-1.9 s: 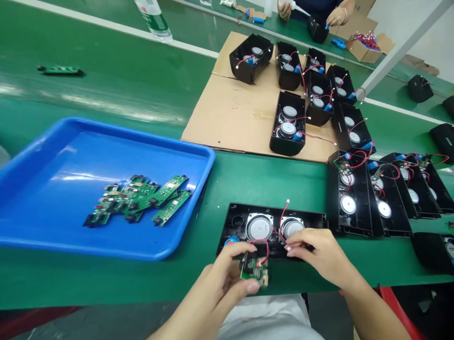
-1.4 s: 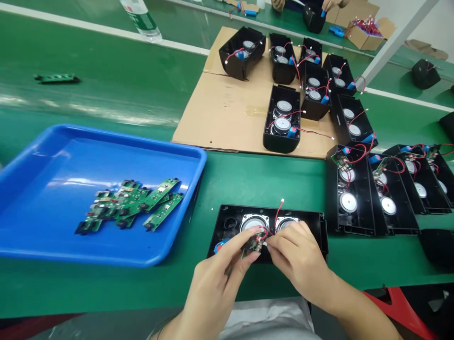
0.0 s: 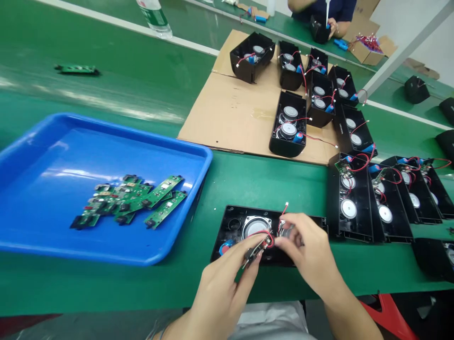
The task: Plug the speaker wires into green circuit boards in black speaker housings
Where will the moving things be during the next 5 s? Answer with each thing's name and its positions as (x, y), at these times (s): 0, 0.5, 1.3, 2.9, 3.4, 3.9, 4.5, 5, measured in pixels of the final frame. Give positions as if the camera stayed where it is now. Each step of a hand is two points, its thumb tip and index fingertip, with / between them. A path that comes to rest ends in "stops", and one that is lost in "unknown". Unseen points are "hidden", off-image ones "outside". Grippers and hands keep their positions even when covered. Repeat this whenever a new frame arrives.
black speaker housing: (271, 235) (271, 235) (271, 235) (443, 190) (443, 195) stops
black speaker housing: (289, 123) (289, 123) (289, 123) (289, 123) (291, 128) (278, 176) hidden hidden
black speaker housing: (252, 57) (252, 57) (252, 57) (252, 57) (252, 57) (252, 57) (252, 57) (241, 77)
black speaker housing: (290, 65) (290, 65) (290, 65) (290, 65) (290, 65) (290, 65) (292, 65) (277, 100)
green circuit board: (255, 251) (262, 240) (259, 245) hidden hidden hidden hidden hidden
right hand: (276, 232)/(274, 224) (283, 250)/(273, 254) (276, 245)/(269, 256) outside unknown

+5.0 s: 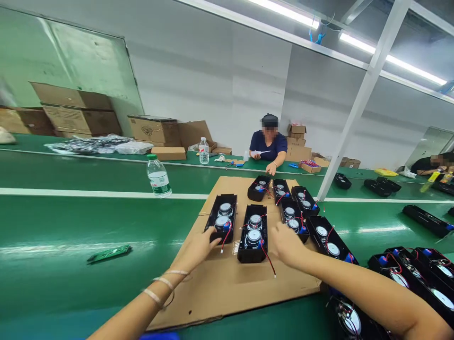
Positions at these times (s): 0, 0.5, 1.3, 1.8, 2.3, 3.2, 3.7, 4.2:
black speaker housing: (222, 218) (216, 277) (212, 280) stops
black speaker housing: (293, 219) (293, 218) (295, 252) stops
green circuit board: (109, 253) (109, 253) (109, 253) (120, 263) (116, 293) hidden hidden hidden
left hand: (218, 238)/(217, 235) (197, 326)/(205, 316) outside (127, 273)/(126, 260) (131, 289)/(132, 288) unknown
right hand: (272, 252)/(271, 236) (287, 251)/(288, 241) outside outside unknown

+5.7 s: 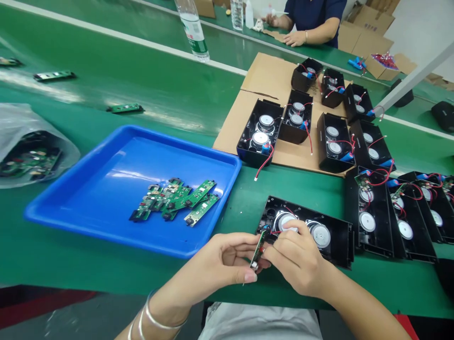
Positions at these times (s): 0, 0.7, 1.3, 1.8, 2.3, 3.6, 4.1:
green circuit board: (258, 250) (294, 252) (282, 232) (284, 235) (288, 235) (289, 232) (292, 248)
left hand: (261, 281)/(267, 246) (310, 263)/(297, 245) (291, 240)/(281, 224) (290, 245)/(290, 232) (284, 242)/(293, 230) (292, 237)/(293, 225) (291, 242)/(298, 238)

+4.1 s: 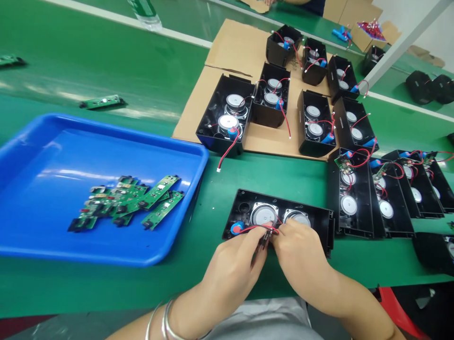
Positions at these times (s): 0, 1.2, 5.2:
green circuit board: (262, 244) (260, 222) hidden
green circuit board: (102, 102) (102, 102) (145, 73)
left hand: (260, 237)/(270, 232) (261, 228)/(269, 215) (164, 87)/(150, 93)
right hand: (280, 232)/(275, 250) (278, 231)/(271, 229) (356, 182)/(349, 174)

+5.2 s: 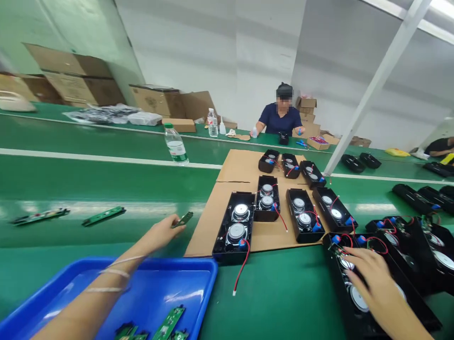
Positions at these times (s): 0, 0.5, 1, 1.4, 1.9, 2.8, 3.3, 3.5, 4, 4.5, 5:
black speaker housing: (304, 214) (299, 255) (290, 330) (280, 334) outside outside stops
green circuit board: (184, 220) (186, 283) outside outside outside outside outside outside outside outside outside

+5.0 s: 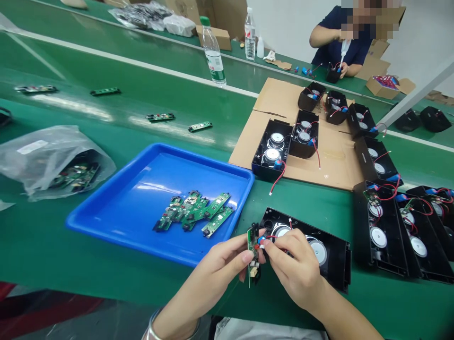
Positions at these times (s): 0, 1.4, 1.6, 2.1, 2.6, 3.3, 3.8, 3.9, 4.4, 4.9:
green circuit board: (253, 254) (249, 262) (247, 261) (277, 245) (280, 251) (281, 257) (268, 249) (270, 247) (288, 248) (290, 247)
left hand: (258, 249)/(272, 242) (258, 267)/(257, 253) (259, 269)/(256, 250) (279, 255)/(280, 237) (280, 260)/(286, 240) (277, 260)/(290, 249) (272, 253)/(274, 240) (276, 253)/(275, 239) (289, 252)/(291, 240) (293, 248)/(298, 241)
right hand: (270, 251)/(260, 249) (285, 251)/(275, 250) (283, 248)/(277, 254) (301, 250)/(290, 247) (299, 247)/(290, 256) (297, 247)/(294, 267) (297, 234)/(289, 227) (300, 236)/(295, 229) (303, 255)/(296, 261) (304, 257)/(295, 258)

